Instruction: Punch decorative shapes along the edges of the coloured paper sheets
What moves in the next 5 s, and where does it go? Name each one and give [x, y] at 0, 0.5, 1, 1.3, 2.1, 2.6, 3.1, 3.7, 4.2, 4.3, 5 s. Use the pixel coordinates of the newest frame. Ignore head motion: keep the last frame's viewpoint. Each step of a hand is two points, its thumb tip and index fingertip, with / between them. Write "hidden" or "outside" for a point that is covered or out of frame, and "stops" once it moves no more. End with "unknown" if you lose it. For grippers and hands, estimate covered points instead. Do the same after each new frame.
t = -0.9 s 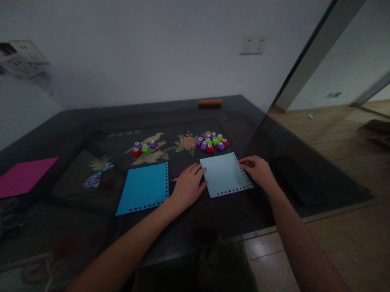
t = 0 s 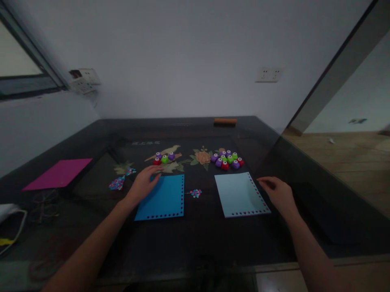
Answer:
bright blue paper sheet: [163, 196] [163, 196] [163, 196] [163, 196] [161, 193] [166, 177] [176, 172] [175, 175] [158, 158] [147, 151] [128, 145]
left hand: [161, 175]/[165, 170] [155, 181]/[158, 176] [157, 193]/[159, 174] [157, 193]/[159, 175] [157, 186]/[157, 171] [155, 174]/[158, 176] [163, 181]/[160, 190] [167, 190]/[161, 199] [157, 175]/[152, 182] [151, 168]/[148, 174] [140, 161]/[140, 166]
right hand: [260, 182]/[258, 182] [204, 178]/[201, 177] [177, 190]/[179, 175] [178, 190]/[178, 175] [179, 182]/[183, 182] [184, 165]/[189, 169] [191, 156]/[196, 160] [189, 158]/[195, 161] [193, 151]/[194, 157] [190, 156]/[191, 162] [169, 155]/[175, 154]

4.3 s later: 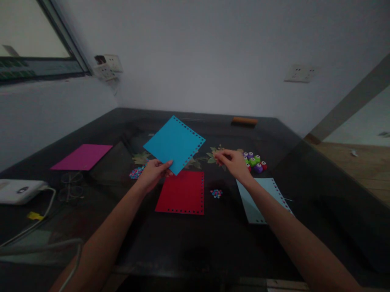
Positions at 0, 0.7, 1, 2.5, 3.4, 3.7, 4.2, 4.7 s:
bright blue paper sheet: [174, 144] [158, 137] [161, 137] [205, 155] [208, 156] [213, 158] [216, 165] [214, 163]
purple craft punch: hidden [191, 151] [194, 151] [231, 183] [231, 185] [228, 188] stops
left hand: [175, 163]/[171, 168] [165, 154]/[163, 158] [167, 156]/[165, 160] [209, 177]/[209, 183] [212, 180]/[210, 180] [214, 183]/[212, 182] [213, 186]/[211, 183] [213, 186]/[211, 182]
right hand: [216, 154]/[215, 160] [189, 150]/[193, 150] [191, 153]/[195, 151] [229, 186]/[226, 179] [227, 190]/[226, 182] [221, 195]/[223, 188] stops

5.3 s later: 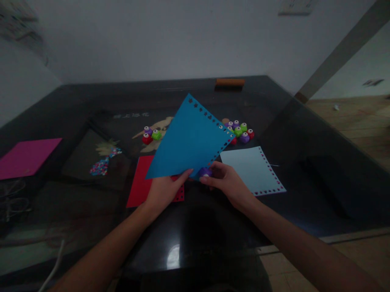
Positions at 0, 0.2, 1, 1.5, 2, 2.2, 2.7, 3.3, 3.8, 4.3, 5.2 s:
bright blue paper sheet: [190, 141] [191, 141] [189, 140] [189, 141] [188, 140] [188, 140] [185, 138] [182, 137] [174, 131] [172, 129] [176, 128]
left hand: [190, 169]/[189, 165] [190, 168]/[189, 165] [191, 169]/[190, 165] [191, 169]/[189, 164] [191, 169]/[190, 163] [191, 169]/[189, 165] [191, 168]/[188, 170] [189, 166]/[186, 166] [183, 162]/[182, 166] stops
right hand: [199, 180]/[200, 171] [199, 180]/[201, 171] [199, 179]/[201, 170] [199, 179]/[201, 171] [199, 178]/[200, 170] [199, 178]/[200, 169] [199, 175]/[199, 167] [197, 175]/[197, 167] [200, 169]/[197, 164] [211, 157]/[200, 163] [201, 177]/[197, 176]

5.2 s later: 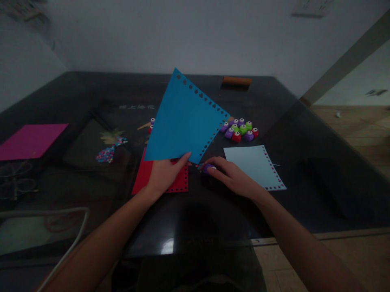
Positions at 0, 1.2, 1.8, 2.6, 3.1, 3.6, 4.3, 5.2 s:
bright blue paper sheet: [185, 121] [184, 122] [184, 126] [177, 124] [179, 126] [183, 133] [193, 135] [224, 158]
purple craft punch: [208, 169] [214, 171] [215, 172] [226, 160] [262, 132] [262, 123] [259, 125] [259, 125]
left hand: [189, 154]/[188, 157] [188, 154]/[187, 158] [189, 154]/[187, 159] [185, 149]/[183, 157] [187, 152]/[184, 158] [191, 155]/[187, 163] [193, 158]/[190, 168] [206, 169]/[198, 180]
right hand: [207, 170]/[202, 169] [210, 173]/[207, 174] [210, 175]/[207, 175] [217, 167]/[214, 152] [245, 136]/[245, 123] [255, 125]/[256, 123] [263, 121]/[260, 121] [243, 157]/[244, 161]

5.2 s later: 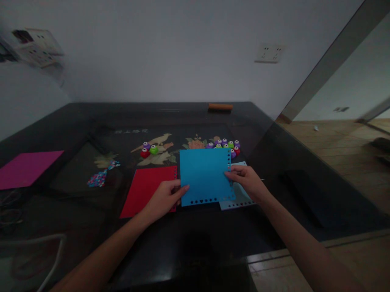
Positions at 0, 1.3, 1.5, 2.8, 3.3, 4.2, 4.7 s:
bright blue paper sheet: [207, 176] [213, 174] [215, 173] [239, 183] stops
left hand: [190, 187]/[184, 198] [193, 191]/[187, 202] [193, 191]/[189, 204] [212, 199]/[219, 190] stops
right hand: [223, 174]/[226, 178] [228, 170]/[227, 170] [231, 169]/[230, 169] [249, 174]/[250, 172] stops

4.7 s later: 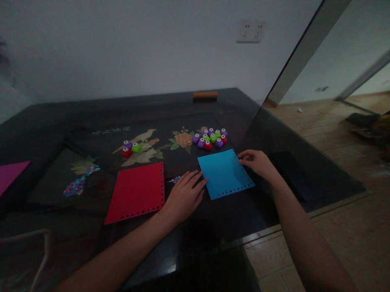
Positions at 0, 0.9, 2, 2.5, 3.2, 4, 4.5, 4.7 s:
red paper sheet: [137, 191] [137, 191] [137, 191] [137, 191] [134, 189] [133, 171] [154, 159] [155, 157]
left hand: [202, 190]/[208, 181] [167, 176]/[176, 169] [133, 183]/[132, 167] [134, 186]/[134, 167] [129, 177]/[129, 165] [120, 163]/[130, 160] [145, 175]/[146, 185] [146, 176]/[147, 183]
right hand: [238, 161]/[238, 158] [242, 155]/[243, 155] [157, 174]/[157, 163] [157, 175]/[156, 164] [158, 164]/[160, 166] [162, 147]/[165, 150] [178, 136]/[182, 139] [178, 146]/[180, 148]

